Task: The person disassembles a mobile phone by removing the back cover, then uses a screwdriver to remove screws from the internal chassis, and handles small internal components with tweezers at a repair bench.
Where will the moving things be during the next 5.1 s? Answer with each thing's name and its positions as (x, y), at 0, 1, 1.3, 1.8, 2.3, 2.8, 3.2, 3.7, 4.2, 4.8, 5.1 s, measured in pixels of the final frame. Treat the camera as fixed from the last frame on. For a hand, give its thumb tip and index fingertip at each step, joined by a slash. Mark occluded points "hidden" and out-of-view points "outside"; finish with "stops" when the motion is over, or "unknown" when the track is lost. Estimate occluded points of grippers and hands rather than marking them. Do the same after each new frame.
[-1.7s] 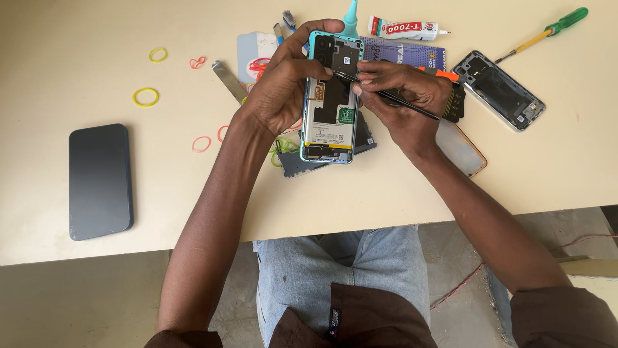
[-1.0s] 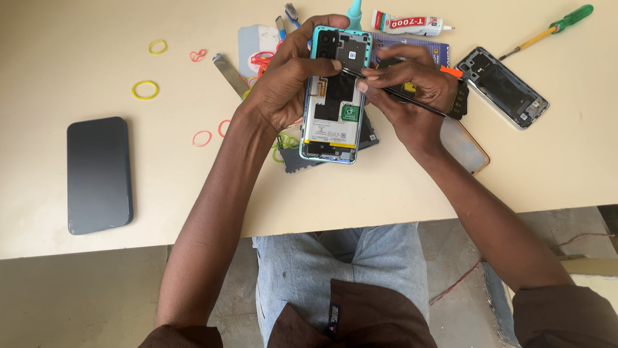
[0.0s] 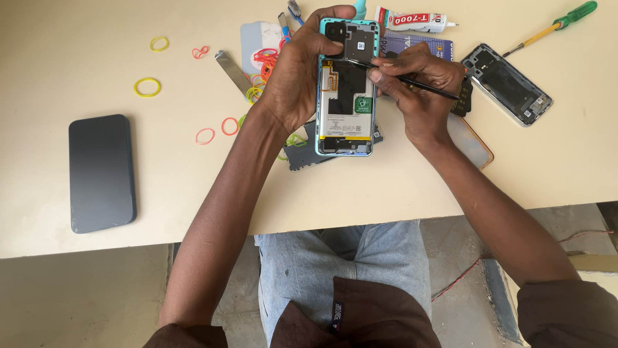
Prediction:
opened teal smartphone: (347, 88) (344, 89) (343, 89) (343, 89) (344, 91) (298, 75) (308, 81) (313, 86) (334, 100) (332, 100) (306, 76)
black tweezers: (406, 80) (404, 84) (401, 80) (401, 79) (402, 76) (418, 86) (398, 101) (402, 81) (434, 59) (404, 49) (399, 60)
left hand: (337, 51)/(351, 11) (337, 58)/(347, 16) (336, 56)/(345, 17) (336, 57)/(344, 21) (336, 59)/(346, 23) (282, 16)/(288, 19) (297, 21)/(310, 30) (296, 10)/(334, 36) (310, 7)/(358, 40) (332, 25)/(354, 35) (303, 36)/(309, 31)
right hand: (375, 73)/(384, 73) (372, 75)/(382, 77) (372, 73)/(382, 74) (375, 74)/(385, 73) (375, 71)/(388, 71) (377, 102)/(392, 98) (372, 119)/(376, 115) (371, 89)/(381, 80) (394, 53)/(407, 49) (392, 62)/(397, 47) (395, 65)/(403, 57)

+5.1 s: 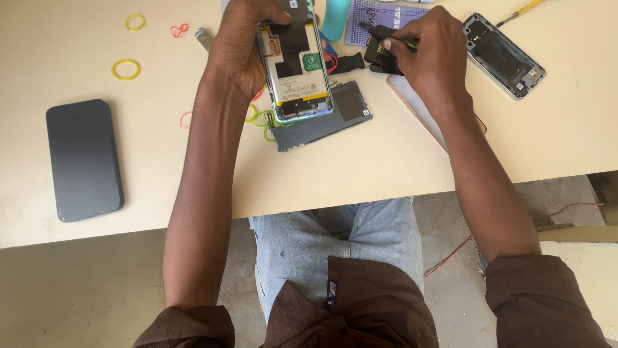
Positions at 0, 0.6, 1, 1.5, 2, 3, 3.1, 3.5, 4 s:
opened teal smartphone: (293, 55) (301, 26) (314, 85) (284, 50) (296, 66) (287, 68) (288, 69) (295, 70) (289, 72)
orange and grey screwdriver: (438, 42) (438, 42) (438, 42) hidden hidden (372, 29) (373, 29) (381, 28) (365, 35)
left hand: (287, 11)/(294, 6) outside (350, 8)/(349, 32) outside/(308, 14) outside/(318, 15) outside/(318, 25) outside/(323, 27) outside/(327, 26) outside/(320, 33)
right hand: (387, 42)/(395, 33) (363, 44)/(353, 14) (385, 13)/(374, 17) (406, 26)/(399, 17) (423, 32)/(421, 29) (358, 32)/(358, 22) (361, 30)/(360, 23) (377, 33)/(377, 25) (363, 27)/(356, 25)

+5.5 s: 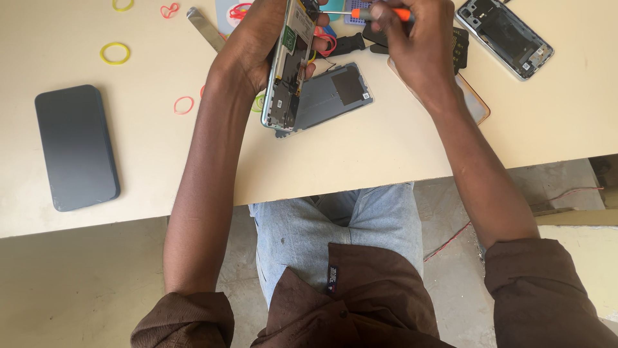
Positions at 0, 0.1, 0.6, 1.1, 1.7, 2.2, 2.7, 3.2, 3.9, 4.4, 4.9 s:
opened teal smartphone: (290, 61) (286, 59) (289, 61) (290, 63) (299, 64) (301, 68) (298, 72) (282, 61) (310, 42) (309, 41) (316, 38)
orange and grey screwdriver: (371, 14) (370, 7) (366, 18) (367, 23) (379, 14) (384, 33) (358, 40) (350, 66) (375, 24) (366, 9) (375, 3)
left hand: outside/(313, 10) outside/(313, 9) outside/(316, 18) outside/(315, 23) outside/(332, 16) outside/(338, 26) outside/(341, 28) outside/(318, 25) outside (204, 6)/outside (118, 82)/(7, 35)
right hand: (370, 8)/(380, 11) (372, 10)/(380, 12) (365, 15)/(373, 15) (358, 20)/(361, 6) (370, 19)/(374, 25) (349, 31)/(351, 28) (363, 38)/(362, 36) (346, 70)/(350, 60) (332, 34)/(329, 27) (328, 34)/(323, 23) (334, 29)/(328, 12)

